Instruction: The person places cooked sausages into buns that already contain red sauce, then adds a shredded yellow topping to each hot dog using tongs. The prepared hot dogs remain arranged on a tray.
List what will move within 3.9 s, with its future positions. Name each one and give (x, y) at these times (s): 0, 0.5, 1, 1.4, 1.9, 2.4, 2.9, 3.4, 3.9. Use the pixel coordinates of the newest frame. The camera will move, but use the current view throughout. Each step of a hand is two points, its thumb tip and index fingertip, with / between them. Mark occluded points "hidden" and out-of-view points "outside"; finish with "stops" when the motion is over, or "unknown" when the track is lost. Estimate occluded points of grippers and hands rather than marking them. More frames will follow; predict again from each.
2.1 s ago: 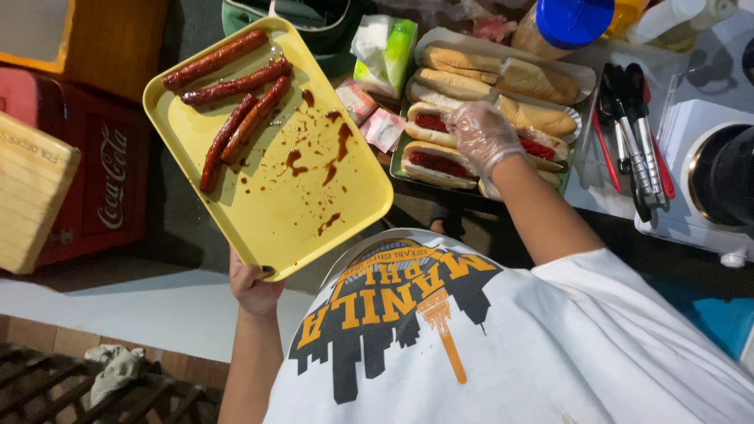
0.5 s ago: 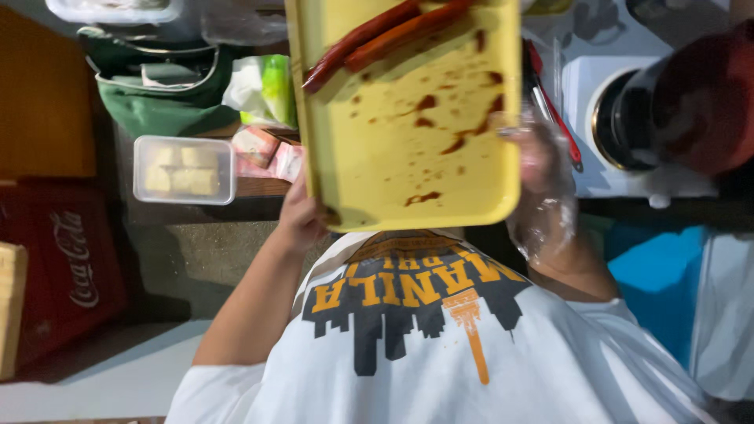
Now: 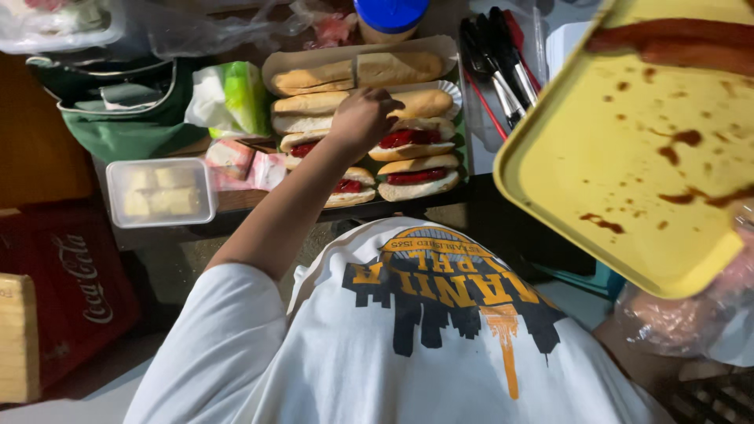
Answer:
yellow plastic tray: (654, 135) (724, 118) (728, 99) (733, 95) (725, 95) (723, 93) (718, 100) (719, 104) (710, 99)
cooked orange-brown sausage: (710, 55) outside outside outside outside outside outside outside outside
curved cooked sausage: (666, 32) (753, 6) outside outside outside outside outside (740, 1) outside
hot dog bun: (417, 104) (434, 93) (432, 91) (435, 88) (437, 89) (439, 86) (436, 92) (431, 96) (426, 101)
left hand: (397, 121)/(401, 107) (414, 116)/(420, 87) (406, 109)/(421, 75) (418, 106)/(428, 76) (416, 95)/(427, 79) (417, 110)/(428, 86) (415, 93)/(425, 82) (438, 112)/(434, 91) (440, 102)/(439, 76)
right hand: (661, 119)/(626, 90) outside outside outside outside outside outside outside outside

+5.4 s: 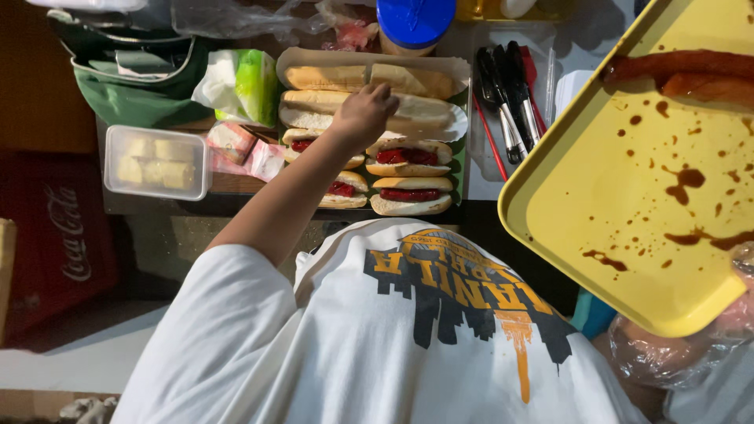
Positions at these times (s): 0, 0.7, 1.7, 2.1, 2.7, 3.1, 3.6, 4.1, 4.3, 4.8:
yellow plastic tray: (654, 163) (649, 155) (407, 98) (245, 138) (175, 164) (206, 155) (200, 157) (242, 150) (277, 140) (304, 156)
cooked orange-brown sausage: (713, 88) (710, 83) (399, 48) (235, 97) (157, 129) (188, 122) (184, 125) (226, 115) (251, 109) (258, 140)
curved cooked sausage: (682, 62) (669, 56) (350, 55) (193, 120) (117, 159) (149, 149) (144, 153) (187, 137) (220, 121) (238, 131)
thin cooked sausage: hidden hidden outside (210, 48) (121, 87) (159, 80) (152, 83) (200, 74) (235, 63) (246, 78)
straight cooked sausage: hidden hidden hidden (169, 11) (80, 56) (124, 47) (115, 52) (172, 45) (215, 28) (233, 48)
left hand: (384, 113)/(394, 107) (411, 121)/(413, 105) (327, 203)/(326, 134) (208, 260)/(205, 214) (176, 296)/(164, 257) (192, 286)/(177, 234) (192, 288)/(177, 242) (214, 263)/(206, 218) (242, 240)/(227, 189) (261, 248)/(247, 188)
right hand: (658, 28)/(621, 14) (630, 35)/(592, 25) outside/(472, 0) (432, 89)/(426, 82) (416, 114)/(420, 116) (399, 118)/(400, 108) (396, 118)/(389, 106) (417, 59)/(415, 50) (289, 96)/(281, 80) (285, 141)/(262, 118)

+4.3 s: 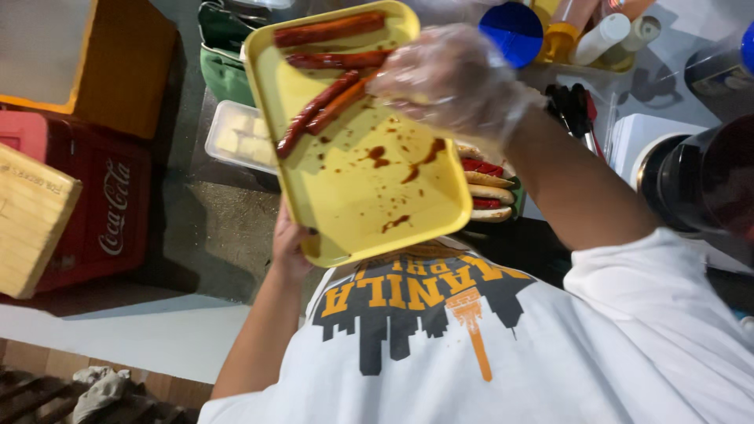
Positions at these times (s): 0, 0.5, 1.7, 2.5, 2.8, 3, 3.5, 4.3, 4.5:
yellow plastic tray: (357, 134) (378, 153) (311, 144) (299, 156) (327, 151) (344, 135) (351, 162) (329, 148) (274, 161)
cooked orange-brown sausage: (343, 102) (360, 124) (486, 132) (485, 144) (470, 141) stops
curved cooked sausage: (312, 110) (326, 121) (271, 125) (260, 140) (286, 133) (298, 124) (348, 170) (356, 119) (374, 77)
thin cooked sausage: (338, 60) (344, 75) (297, 74) (281, 89) (309, 85) (305, 67) (326, 90) (296, 88) (238, 106)
straight cooked sausage: (330, 28) (340, 47) (282, 46) (265, 63) (291, 58) (311, 37) (310, 65) (279, 66) (216, 86)
left hand: (309, 221)/(301, 172) (322, 233)/(318, 175) (275, 240)/(274, 196) (261, 248)/(263, 211) (283, 236)/(282, 196) (304, 224)/(298, 183) (310, 233)/(302, 190) (307, 238)/(290, 188) (263, 257)/(248, 212)
right hand: (390, 93)/(387, 77) (375, 133)/(359, 109) (486, 143)/(486, 132) (498, 150)/(508, 143) (455, 101)/(458, 90) (336, 124)/(307, 99) (348, 172)/(329, 161) (344, 128)/(346, 122) (373, 89)/(369, 76)

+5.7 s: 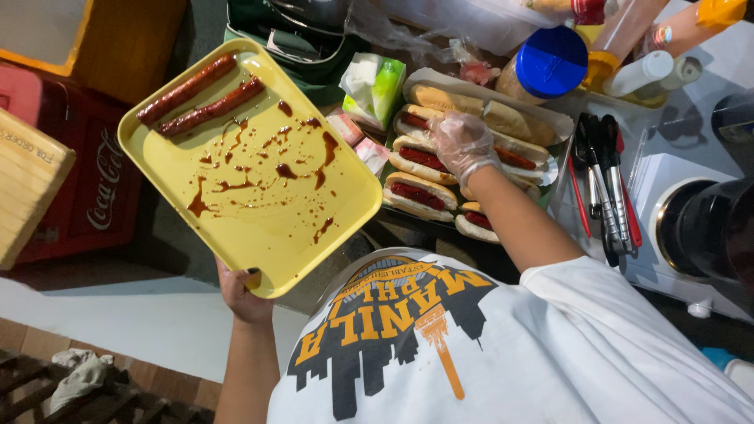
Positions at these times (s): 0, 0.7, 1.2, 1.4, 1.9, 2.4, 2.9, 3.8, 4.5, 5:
yellow plastic tray: (250, 166) (251, 162) (280, 153) (334, 141) (305, 149) (304, 146) (303, 150) (303, 149) (307, 146) (299, 151)
thin cooked sausage: (211, 110) (217, 104) (248, 90) (312, 74) (285, 84) (282, 80) (281, 84) (282, 82) (288, 78) (278, 83)
straight cooked sausage: (187, 88) (192, 82) (223, 66) (293, 47) (266, 56) (263, 52) (261, 56) (264, 54) (269, 50) (258, 56)
hot dog bun: (518, 122) (518, 122) (518, 122) (518, 122) (518, 122) (518, 122) (520, 122) (529, 124) (536, 124) (538, 121)
left hand: (248, 270)/(233, 224) (249, 269)/(239, 225) (265, 257)/(255, 211) (304, 243)/(296, 193) (281, 254)/(278, 205) (282, 253)/(278, 210) (285, 256)/(277, 211) (284, 256)/(278, 213) (287, 254)/(280, 211) (283, 256)/(275, 216)
right hand: (438, 129)/(440, 126) (456, 115)/(465, 118) (442, 99)/(443, 92) (391, 96)/(376, 75) (520, 58)/(528, 43) (518, 134)/(530, 111) (521, 137)/(526, 116) (526, 124)/(534, 126) (514, 142)/(525, 108) (520, 129)/(529, 95)

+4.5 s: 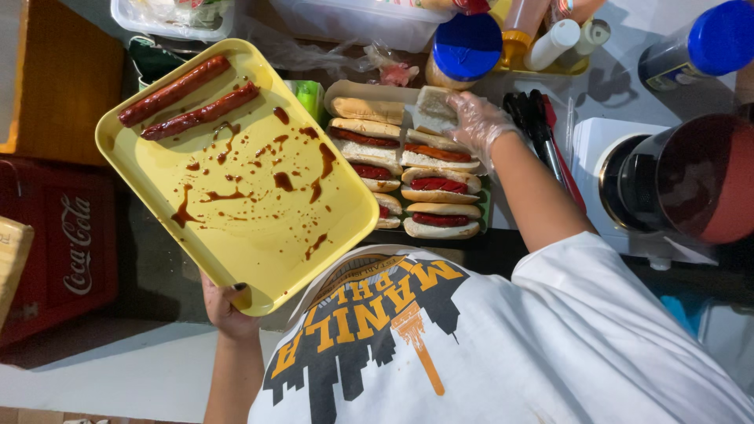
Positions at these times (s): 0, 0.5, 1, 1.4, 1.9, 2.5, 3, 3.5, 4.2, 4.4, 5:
yellow plastic tray: (237, 175) (229, 182) (231, 177) (233, 174) (218, 198) (238, 196) (235, 203) (235, 195) (235, 190) (227, 193) (214, 196)
thin cooked sausage: (201, 114) (193, 121) (194, 115) (194, 112) (173, 140) (179, 130) (170, 144) (190, 139) (192, 132) (181, 138) (167, 143)
straight cooked sausage: (174, 91) (165, 99) (167, 92) (167, 89) (143, 120) (150, 110) (140, 127) (162, 119) (166, 111) (154, 119) (136, 125)
hot dog bun: (449, 114) (446, 111) (443, 109) (436, 126) stops
left hand: (235, 285)/(222, 244) (230, 288)/(217, 250) (229, 286)/(218, 248) (228, 284)/(214, 242) (220, 302)/(205, 264) (217, 289)/(201, 241) (224, 297)/(202, 253) (234, 300)/(222, 262) (232, 294)/(218, 256) (229, 301)/(215, 262) (226, 302)/(210, 265)
right hand: (446, 134)/(450, 100) (449, 121)/(450, 87) (444, 127)/(440, 104) (397, 108)/(397, 106) (370, 102)/(352, 91) (363, 120)/(373, 103) (374, 122)/(378, 114) (381, 116)/(383, 107) (379, 96)/(376, 83) (373, 91)/(370, 81) (373, 110)/(369, 93)

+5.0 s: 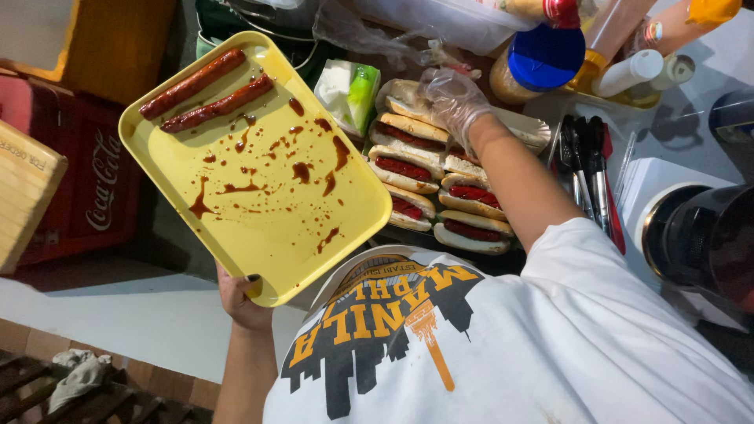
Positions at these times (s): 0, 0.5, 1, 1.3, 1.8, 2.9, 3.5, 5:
yellow plastic tray: (254, 167) (281, 174) (301, 153) (335, 153) (356, 157) (341, 147) (301, 131) (292, 137)
thin cooked sausage: (218, 106) (232, 94) (250, 74) (296, 74) (306, 82) (504, 83) (498, 115) (424, 85)
straight cooked sausage: (192, 84) (206, 69) (223, 46) (274, 46) (310, 48) (320, 42) (263, 29) (245, 41)
left hand: (249, 275)/(240, 235) (251, 267)/(234, 208) (268, 245)/(254, 190) (288, 243)/(277, 182) (303, 239)/(297, 180) (282, 233)/(286, 178) (265, 234)/(264, 189) (266, 244)/(267, 208)
right hand: (423, 105)/(421, 87) (411, 108)/(420, 90) (418, 68)/(421, 58) (353, 103)/(333, 66) (327, 110)/(312, 64) (516, 92)/(510, 83) (506, 120)/(504, 113) (516, 123)/(513, 120)

